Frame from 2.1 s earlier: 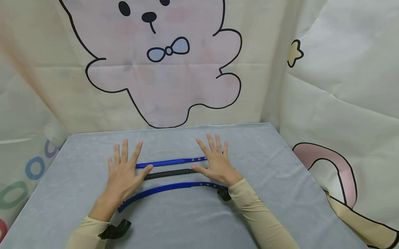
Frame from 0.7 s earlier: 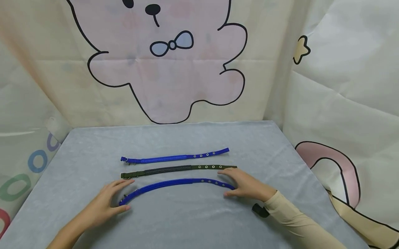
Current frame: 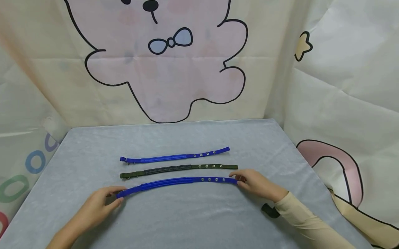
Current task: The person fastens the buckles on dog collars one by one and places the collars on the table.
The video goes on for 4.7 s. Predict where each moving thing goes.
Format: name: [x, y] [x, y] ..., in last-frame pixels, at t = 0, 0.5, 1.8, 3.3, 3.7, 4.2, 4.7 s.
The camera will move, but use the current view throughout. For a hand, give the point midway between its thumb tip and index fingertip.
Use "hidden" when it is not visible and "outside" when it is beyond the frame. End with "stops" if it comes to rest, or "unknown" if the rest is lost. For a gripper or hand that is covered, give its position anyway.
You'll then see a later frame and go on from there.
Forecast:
blue dog collar: [175, 181] [174, 180] [173, 173] [169, 179] stops
left hand: [128, 196] [131, 180] [152, 158] [159, 155] [166, 160] [169, 165] [170, 165]
right hand: [236, 180] [230, 157] [196, 156] [187, 165] [184, 166] [180, 170] [177, 171]

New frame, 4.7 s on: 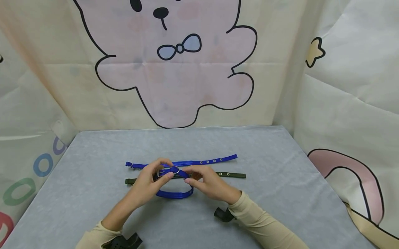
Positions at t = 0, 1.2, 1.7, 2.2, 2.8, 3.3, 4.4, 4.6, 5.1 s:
blue dog collar: [175, 185] [175, 187] [175, 188] [174, 186] [173, 186] [170, 186] stops
left hand: [176, 171] [185, 183] [184, 184] [183, 185] [181, 177] [179, 174] [179, 177] [179, 178] [178, 173]
right hand: [184, 177] [180, 178] [182, 179] [183, 178] [187, 170] [192, 165] [185, 176] stops

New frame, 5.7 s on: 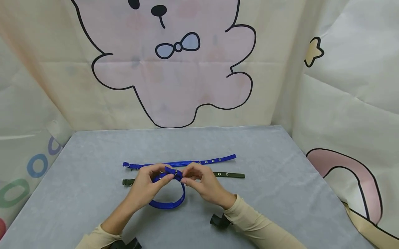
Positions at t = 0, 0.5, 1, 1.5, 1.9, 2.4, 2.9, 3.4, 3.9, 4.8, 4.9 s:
left hand: [176, 175] [178, 179] [184, 181] [180, 180] [183, 180] [183, 181] stops

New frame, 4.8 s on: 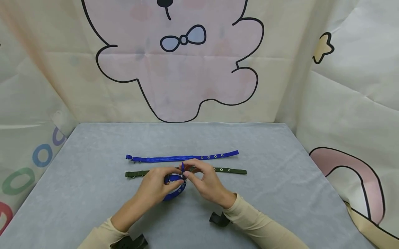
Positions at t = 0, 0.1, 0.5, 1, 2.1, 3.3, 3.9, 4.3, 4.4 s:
left hand: [185, 178] [185, 179] [183, 174] [185, 172] [186, 176] [183, 170] stops
right hand: [184, 170] [186, 168] [194, 159] [198, 156] [187, 168] stops

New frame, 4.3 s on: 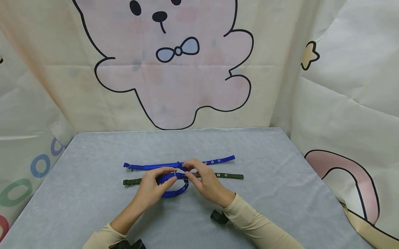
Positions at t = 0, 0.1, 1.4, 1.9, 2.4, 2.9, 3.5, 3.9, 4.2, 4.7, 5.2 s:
left hand: [180, 175] [179, 175] [178, 175] [178, 173] [179, 174] [179, 176] [176, 172] [174, 170] [172, 170] [169, 170] [167, 169]

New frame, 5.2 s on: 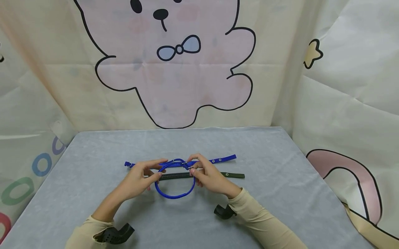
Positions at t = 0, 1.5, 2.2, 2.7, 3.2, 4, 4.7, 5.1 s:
blue dog collar: [175, 178] [171, 180] [158, 191] [150, 196] [137, 199] [120, 200] [103, 200] [99, 203]
left hand: [168, 168] [164, 168] [150, 177] [140, 183] [128, 185] [111, 187] [95, 187] [91, 191]
right hand: [191, 166] [185, 170] [174, 181] [166, 186] [154, 189] [137, 191] [121, 193] [117, 196]

